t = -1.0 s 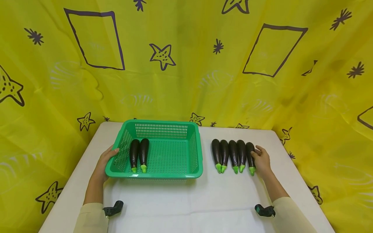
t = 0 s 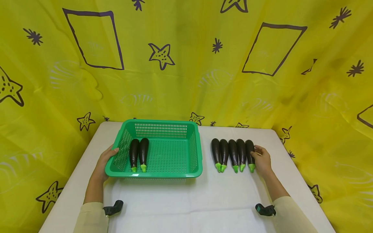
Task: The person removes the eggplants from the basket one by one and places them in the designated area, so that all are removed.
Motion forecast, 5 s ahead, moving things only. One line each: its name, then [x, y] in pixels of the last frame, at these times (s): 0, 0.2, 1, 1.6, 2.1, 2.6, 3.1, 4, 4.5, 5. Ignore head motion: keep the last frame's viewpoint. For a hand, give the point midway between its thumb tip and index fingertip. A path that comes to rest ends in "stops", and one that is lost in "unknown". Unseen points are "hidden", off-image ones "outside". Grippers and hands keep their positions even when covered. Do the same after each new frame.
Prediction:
right hand: [257, 150] [257, 149] [259, 148] [259, 145] [250, 143] [238, 144] [228, 145] [211, 146] [202, 144] [194, 141]

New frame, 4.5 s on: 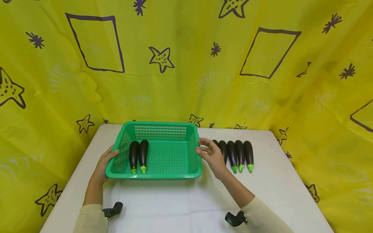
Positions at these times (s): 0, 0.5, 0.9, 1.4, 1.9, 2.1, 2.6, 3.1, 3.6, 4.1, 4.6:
right hand: [201, 145] [193, 142] [186, 141] [173, 140] [159, 140] [156, 139] [152, 137] [150, 137] [146, 139] stops

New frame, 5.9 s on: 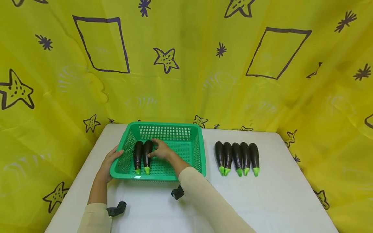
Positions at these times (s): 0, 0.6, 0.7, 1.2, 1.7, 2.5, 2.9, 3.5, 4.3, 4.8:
dark purple eggplant with green stem: [147, 156] [147, 157] [147, 157] [148, 157] [148, 157] [150, 154] [155, 151] [164, 152] [174, 150] [181, 147]
right hand: [151, 148] [151, 149] [150, 149] [150, 147] [150, 147] [153, 143] [157, 140] [166, 141] [177, 138] [185, 135]

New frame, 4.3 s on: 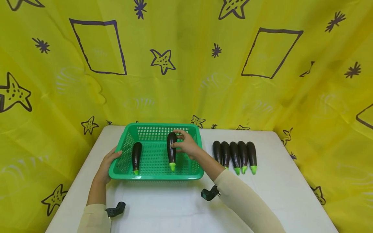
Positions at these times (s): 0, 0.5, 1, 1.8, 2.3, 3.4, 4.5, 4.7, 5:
dark purple eggplant with green stem: [171, 150] [178, 147] [186, 146] [202, 147] [213, 152] [238, 158] [258, 159] [260, 159] [262, 159]
right hand: [175, 138] [182, 135] [190, 134] [207, 135] [218, 140] [244, 148] [264, 149] [266, 149] [269, 150]

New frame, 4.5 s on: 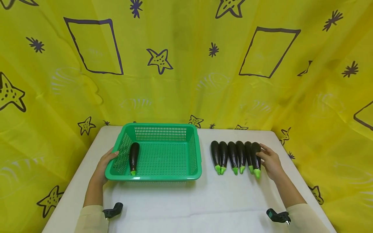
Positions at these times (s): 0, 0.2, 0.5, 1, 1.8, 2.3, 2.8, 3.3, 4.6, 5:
right hand: [262, 149] [264, 149] [267, 149] [267, 150] [265, 150] [265, 149] [265, 150] [266, 150] [258, 145] [249, 143]

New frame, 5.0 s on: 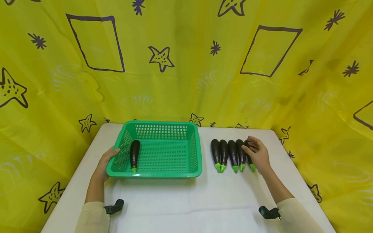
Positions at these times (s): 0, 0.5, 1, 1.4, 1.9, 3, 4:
right hand: [250, 142] [240, 143] [231, 143] [223, 143] [211, 143] [186, 143] [162, 144]

